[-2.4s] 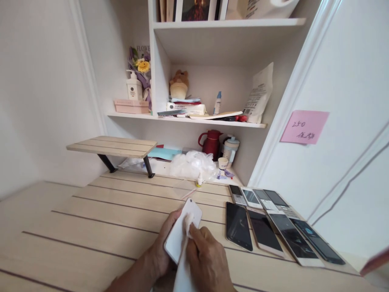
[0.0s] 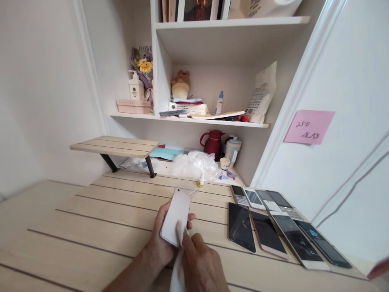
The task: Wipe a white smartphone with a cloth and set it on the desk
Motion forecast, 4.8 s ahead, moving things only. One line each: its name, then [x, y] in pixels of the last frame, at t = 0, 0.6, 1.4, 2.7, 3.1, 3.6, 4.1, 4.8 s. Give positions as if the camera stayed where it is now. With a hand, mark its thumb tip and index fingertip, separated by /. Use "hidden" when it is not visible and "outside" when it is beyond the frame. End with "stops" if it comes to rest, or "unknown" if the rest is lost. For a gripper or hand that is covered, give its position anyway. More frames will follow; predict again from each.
white smartphone: [176, 217] [175, 214] [177, 216] [194, 221] [200, 223] [201, 225] [205, 223] [193, 221]
white cloth: [178, 264] [177, 264] [184, 261] [199, 262] [203, 262] [209, 261] [219, 252] [212, 259]
left hand: [175, 203]/[187, 209] [175, 202]/[187, 207] [176, 205]/[187, 208] [194, 224]/[202, 233] [203, 233]/[209, 228] [202, 235]/[210, 225] [200, 231]/[202, 236] [199, 226]/[201, 240]
right hand: [192, 255]/[180, 230] [189, 253]/[179, 232] [194, 249]/[186, 244] [197, 229]/[193, 236] [203, 226]/[198, 235] [209, 227]/[210, 203] [203, 241]/[197, 215] [203, 226]/[191, 220]

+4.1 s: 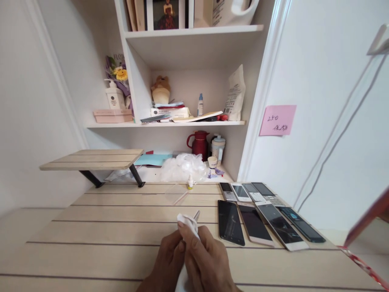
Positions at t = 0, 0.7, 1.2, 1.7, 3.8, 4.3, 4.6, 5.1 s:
white smartphone: [192, 228] [181, 229] [168, 225] hidden [155, 222] [188, 206] [201, 199] [199, 199]
white cloth: [184, 264] [191, 268] [166, 270] [157, 272] [144, 263] [144, 263] [138, 254] [152, 249]
left hand: [186, 238]/[190, 242] [186, 233]/[190, 246] [159, 213]/[178, 225] unknown
right hand: [190, 248]/[181, 222] [191, 232]/[180, 227] [177, 264]/[171, 240] [170, 271]/[158, 250] [170, 215]/[168, 214] [194, 204]/[197, 215] [205, 196]/[207, 195] [203, 203]/[208, 199]

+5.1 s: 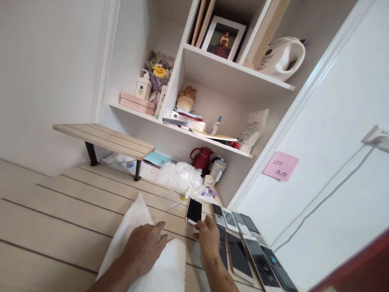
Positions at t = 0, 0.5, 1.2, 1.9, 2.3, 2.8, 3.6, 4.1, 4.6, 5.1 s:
black smartphone: [222, 246] [222, 246] [222, 246] [222, 246] [222, 234] [217, 234] [177, 251] [174, 253] [175, 253] [169, 255]
rose-gold smartphone: [239, 257] [239, 257] [239, 257] [239, 257] [239, 257] [239, 257] [239, 257] [236, 245] [202, 233] [172, 253]
left hand: [163, 235]/[165, 228] [162, 241]/[170, 212] [162, 245]/[168, 213] [165, 239]/[172, 216] [176, 244]/[184, 234] [181, 245]/[184, 238] [177, 229]/[184, 241] [176, 226]/[182, 239] [179, 228]/[183, 241] [178, 232]/[183, 242]
right hand: [197, 217]/[201, 215] [185, 244]/[193, 219] [185, 254]/[189, 217] [183, 249]/[185, 221] [210, 237]/[212, 227] [214, 253]/[220, 229] [211, 255]/[212, 235] [234, 258]/[233, 245] [209, 248]/[218, 233] [204, 258]/[211, 235]

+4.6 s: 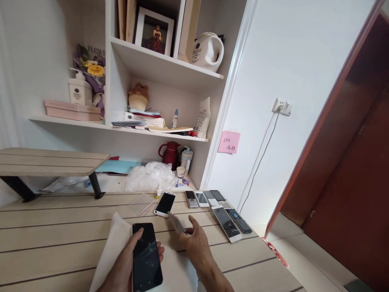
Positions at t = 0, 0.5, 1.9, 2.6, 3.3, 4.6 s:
black smartphone: [146, 256] [138, 262] [130, 269] [130, 277] [100, 242] hidden
rose-gold smartphone: [177, 225] [146, 258] [138, 268] [140, 273] [106, 241] hidden
large white smartphone with cracked screen: [227, 223] [227, 223] [148, 250] [152, 256] [109, 236] hidden
dark blue smartphone: [239, 221] [239, 221] [239, 221] [225, 226] [132, 221] [56, 240]
left hand: [149, 232]/[156, 241] [148, 235]/[155, 242] [148, 233]/[151, 242] [149, 237]/[150, 245] [113, 218]/[119, 223] unknown
right hand: [182, 236]/[190, 218] [179, 246]/[182, 223] [212, 217]/[215, 205] [226, 228]/[231, 220] [117, 226]/[116, 223] unknown

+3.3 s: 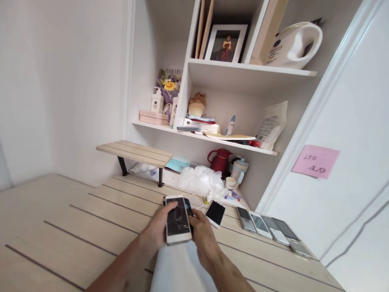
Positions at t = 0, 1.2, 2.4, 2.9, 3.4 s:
black smartphone: [173, 221] hidden hidden [136, 204] [136, 204]
rose-gold smartphone: [176, 222] hidden hidden [136, 207] [136, 207]
large white smartphone with cracked screen: [177, 219] hidden hidden [138, 194] [138, 194]
dark blue smartphone: [189, 213] [136, 205] stops
silver keypad phone with large screen: [291, 237] [291, 237] [288, 229] [289, 231] [276, 222]

